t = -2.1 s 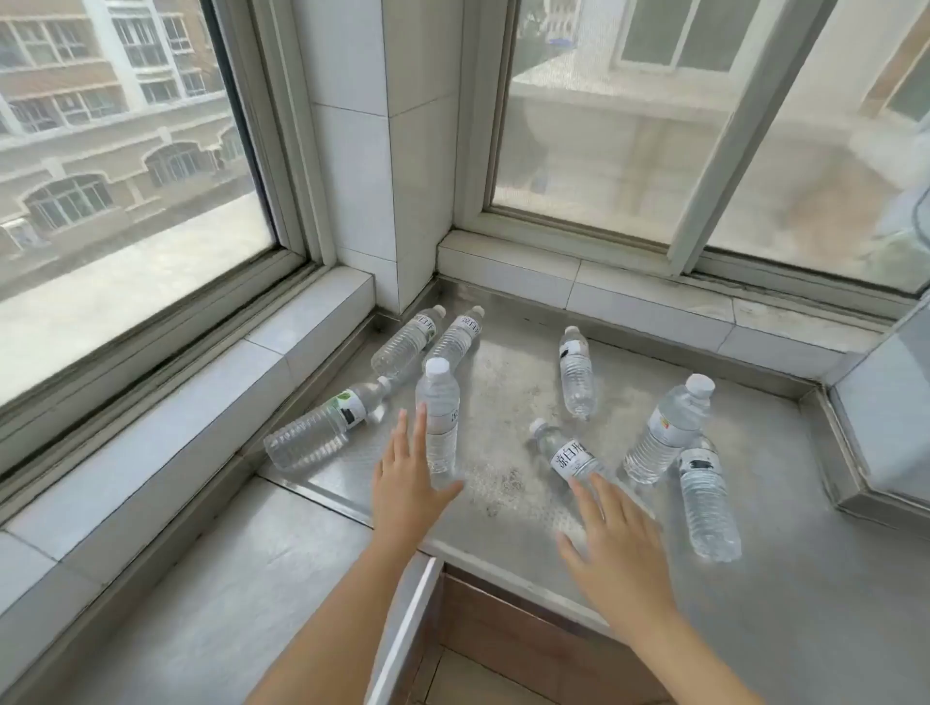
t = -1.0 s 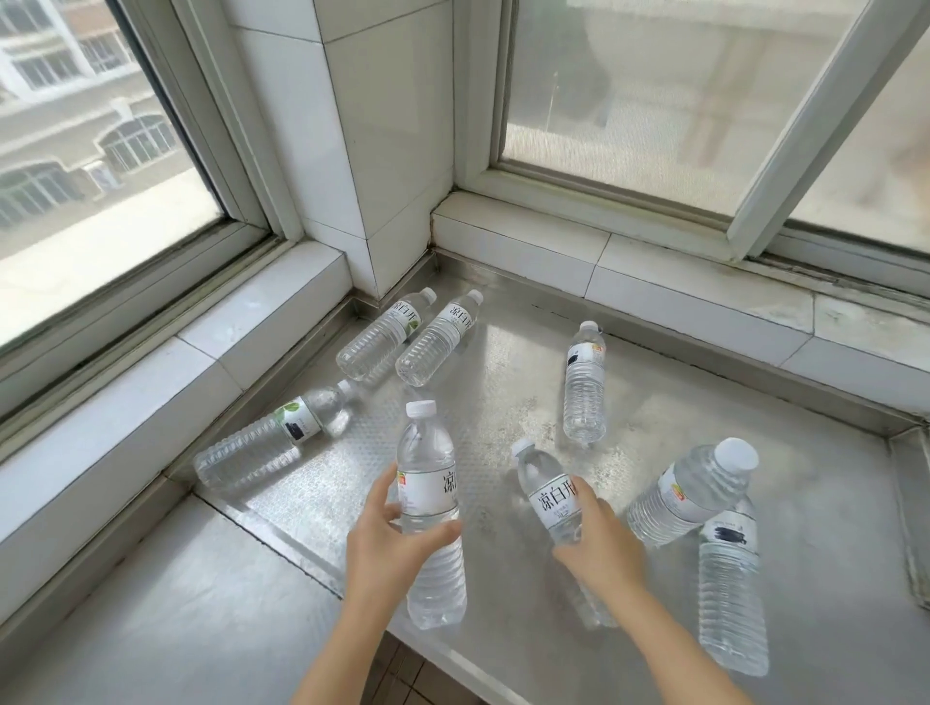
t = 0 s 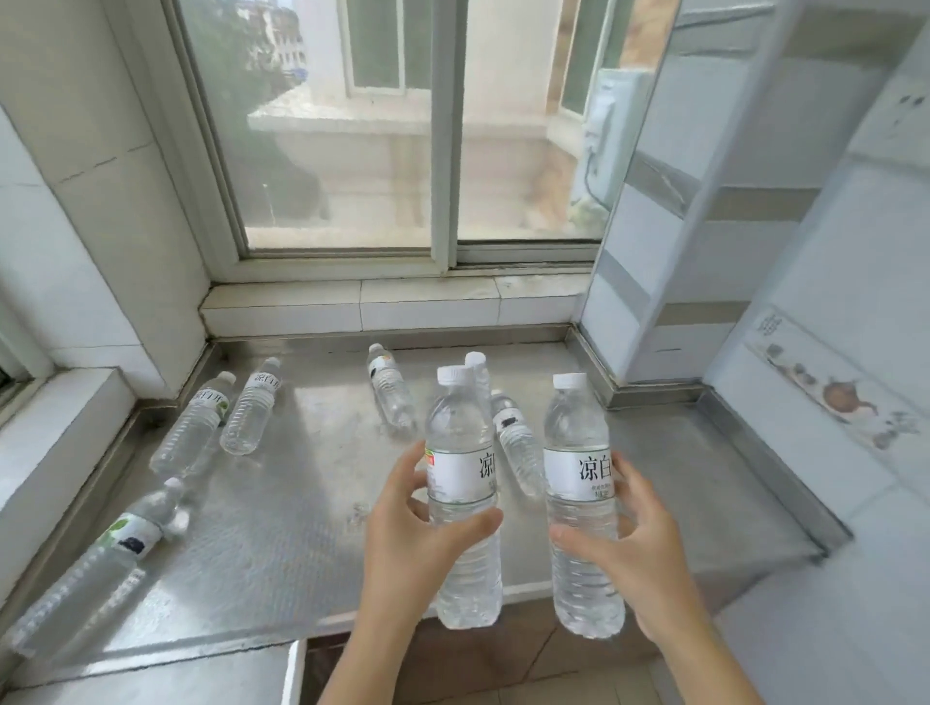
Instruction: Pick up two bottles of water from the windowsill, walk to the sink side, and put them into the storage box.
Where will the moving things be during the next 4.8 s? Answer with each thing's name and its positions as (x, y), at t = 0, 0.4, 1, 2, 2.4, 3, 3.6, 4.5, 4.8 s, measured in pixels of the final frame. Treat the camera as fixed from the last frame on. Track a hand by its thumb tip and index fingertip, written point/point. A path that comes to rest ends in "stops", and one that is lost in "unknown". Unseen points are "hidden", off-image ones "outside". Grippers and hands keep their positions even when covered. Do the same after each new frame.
clear water bottle with white and orange label: (464, 499) (787, 664) hidden hidden hidden hidden hidden hidden hidden
clear water bottle with white label: (583, 506) outside hidden hidden hidden hidden hidden hidden hidden
left hand: (500, 523)/(441, 436) outside/(769, 558) unknown
right hand: (549, 539)/(595, 452) outside unknown

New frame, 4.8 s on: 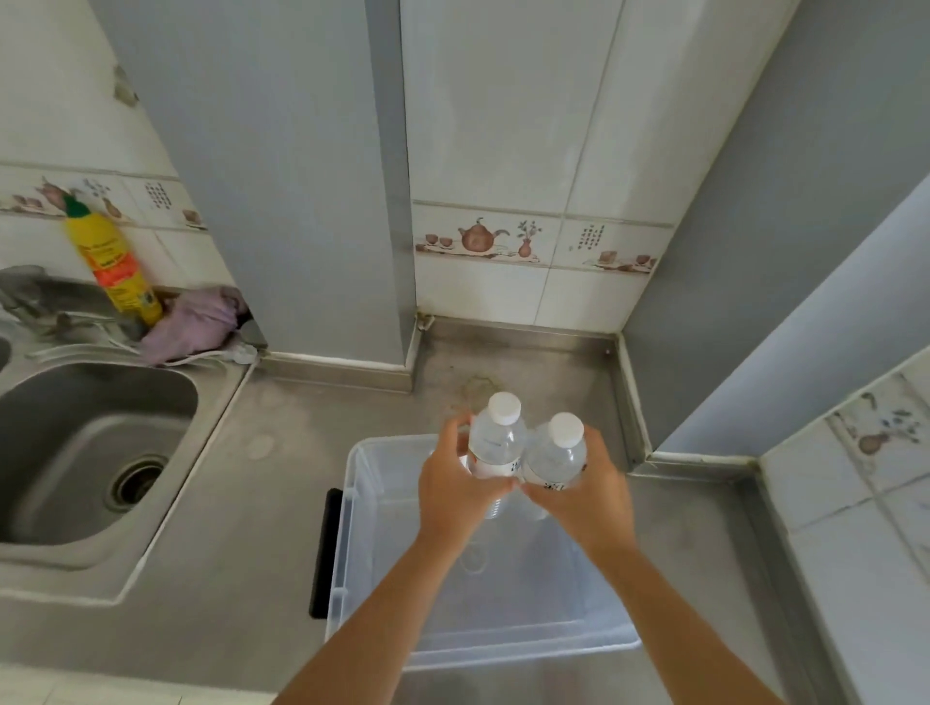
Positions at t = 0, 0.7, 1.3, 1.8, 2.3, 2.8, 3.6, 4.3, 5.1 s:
left hand: (528, 482)/(483, 421) (526, 494)/(484, 430) (569, 569)/(575, 520) outside unknown
right hand: (518, 485)/(562, 432) (540, 480)/(576, 427) (660, 603)/(686, 566) outside unknown

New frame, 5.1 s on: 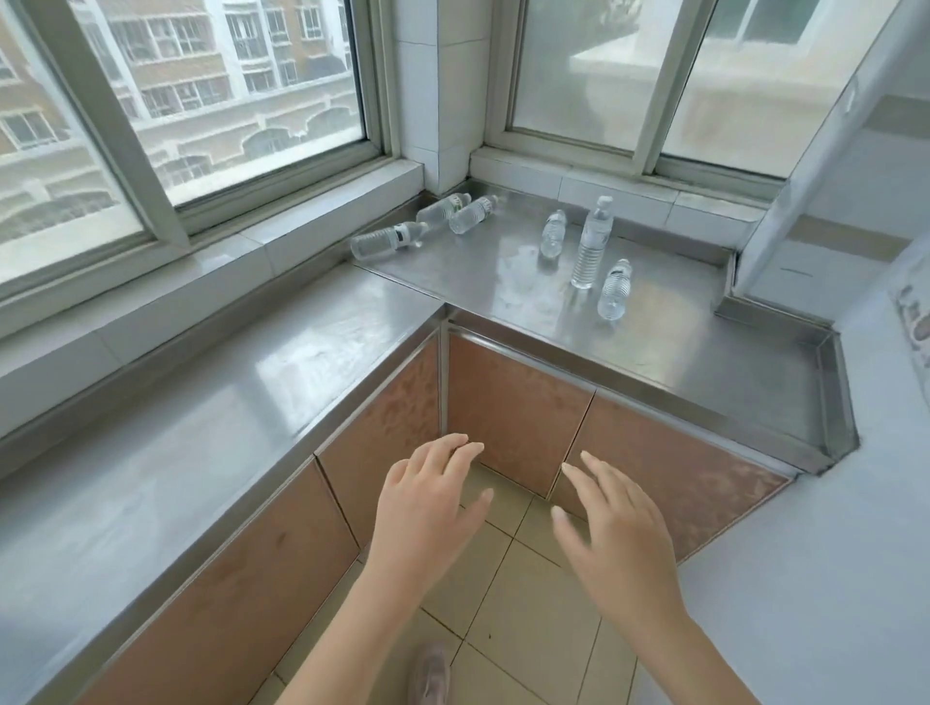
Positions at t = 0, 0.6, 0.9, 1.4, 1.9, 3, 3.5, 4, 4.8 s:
clear water bottle with white and orange label: (591, 244) (591, 244) (591, 244) (593, 242) (594, 250) (695, 270) (742, 472) outside hidden
clear water bottle with green leaf label and black mark: (615, 291) (615, 291) (615, 291) (616, 281) (616, 296) (724, 349) (727, 636) outside hidden
left hand: (487, 491)/(477, 448) (529, 313)/(527, 289) (550, 281)/(548, 262) (593, 260)/(583, 232) (597, 265)/(594, 247) (678, 290)/(708, 266) (680, 485)/(786, 479) outside unknown
right hand: (561, 516)/(569, 474) (587, 323)/(598, 309) (597, 290)/(606, 279) (601, 284)/(615, 272) (605, 284)/(629, 273) (695, 322)/(769, 317) (684, 559)/(813, 657) unknown

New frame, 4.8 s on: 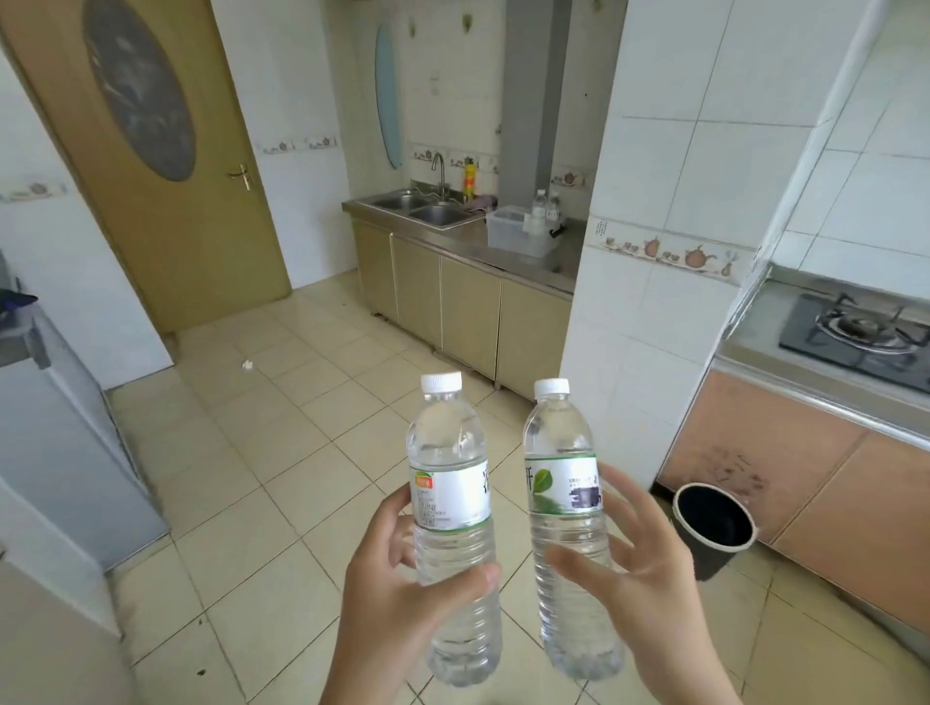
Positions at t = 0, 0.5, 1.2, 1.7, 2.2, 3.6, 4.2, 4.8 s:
clear water bottle with white and orange label: (453, 529) (498, 298) (480, 205) (501, 185) (521, 167) (535, 213) stops
clear water bottle with green leaf label and black mark: (568, 529) (554, 299) (519, 215) (528, 196) (539, 185) (548, 210) stops
left hand: (493, 588)/(441, 491) (520, 335)/(480, 290) (492, 226)/(471, 200) (510, 199)/(496, 181) (527, 180)/(517, 165) (539, 221)/(534, 212) (535, 221)/(532, 212) (526, 205)/(531, 195)
right hand: (544, 565)/(589, 472) (542, 332)/(565, 281) (514, 236)/(530, 207) (523, 213)/(534, 191) (533, 199)/(549, 181) (537, 218)/(550, 206) (542, 216)/(552, 206) (544, 205)/(552, 201)

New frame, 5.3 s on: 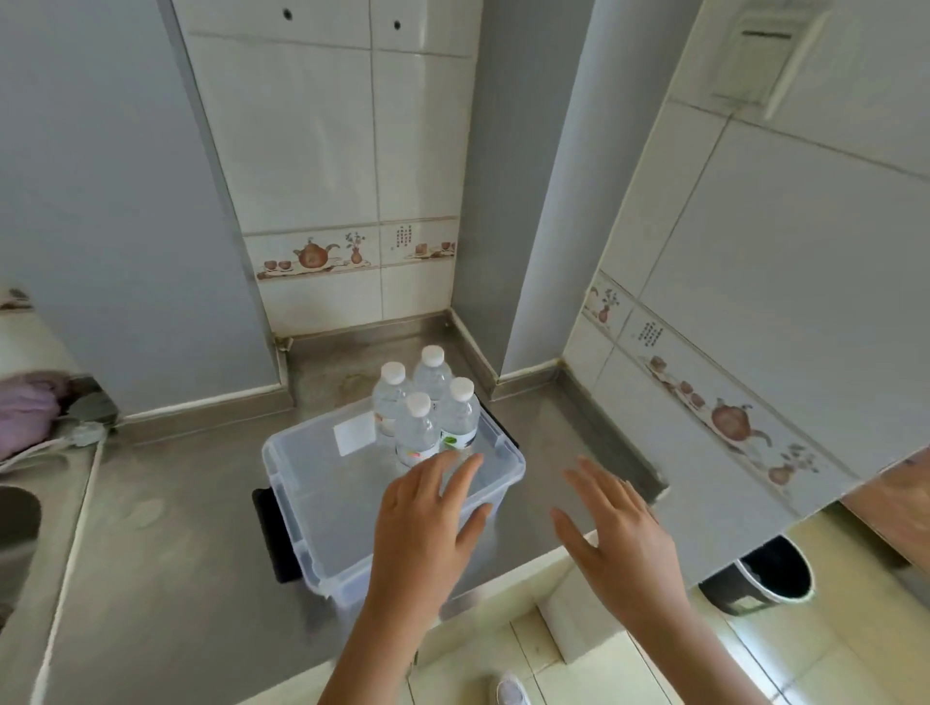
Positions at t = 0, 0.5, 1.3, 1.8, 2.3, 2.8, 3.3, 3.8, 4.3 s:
left hand: (481, 512)/(473, 465) (568, 555)/(566, 497) outside outside unknown
right hand: (555, 518)/(564, 479) (655, 575)/(671, 534) outside unknown

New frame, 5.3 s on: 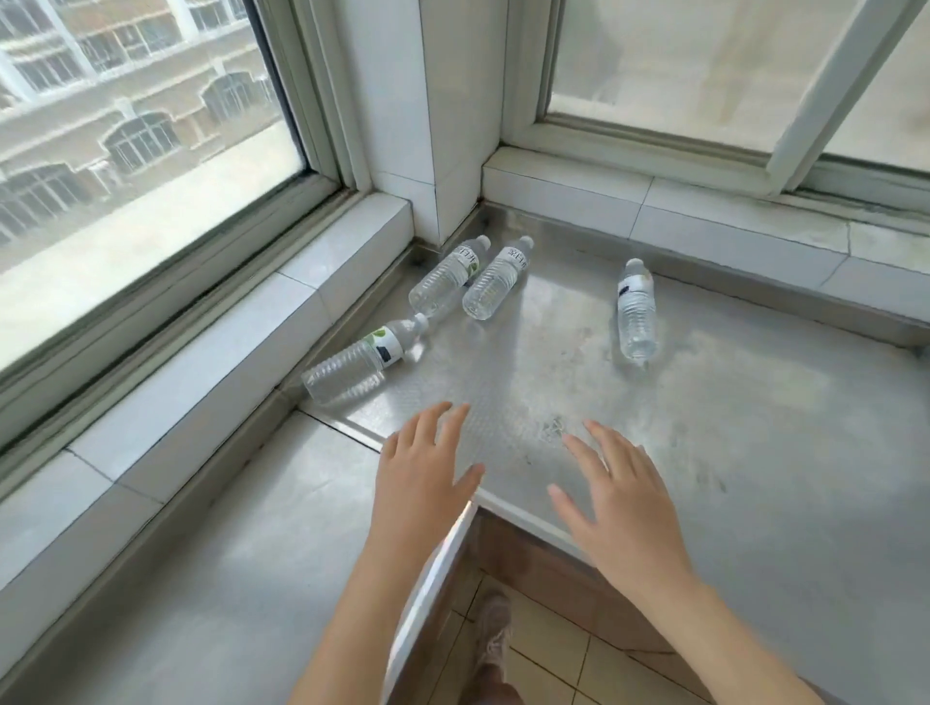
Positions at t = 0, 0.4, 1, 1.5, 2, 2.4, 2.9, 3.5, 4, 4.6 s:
clear water bottle with green leaf label and black mark: (365, 360) (365, 356) (451, 332) (543, 308) (536, 293) (514, 268) (462, 363) outside hidden hidden
clear water bottle with orange logo and black mark: (636, 311) (636, 311) (636, 311) (635, 310) (633, 311) (617, 277) (577, 316) outside hidden hidden
left hand: (480, 461)/(461, 401) (383, 371)/(376, 330) (464, 346)/(444, 305) (567, 310)/(534, 279) (567, 294)/(528, 265) (552, 273)/(502, 234) (537, 380)/(435, 321) unknown
right hand: (554, 487)/(567, 436) (482, 378)/(491, 345) (549, 343)/(558, 316) (622, 305)/(648, 286) (623, 317)/(640, 287) (601, 294)/(632, 233) (578, 365)/(586, 247) outside unknown

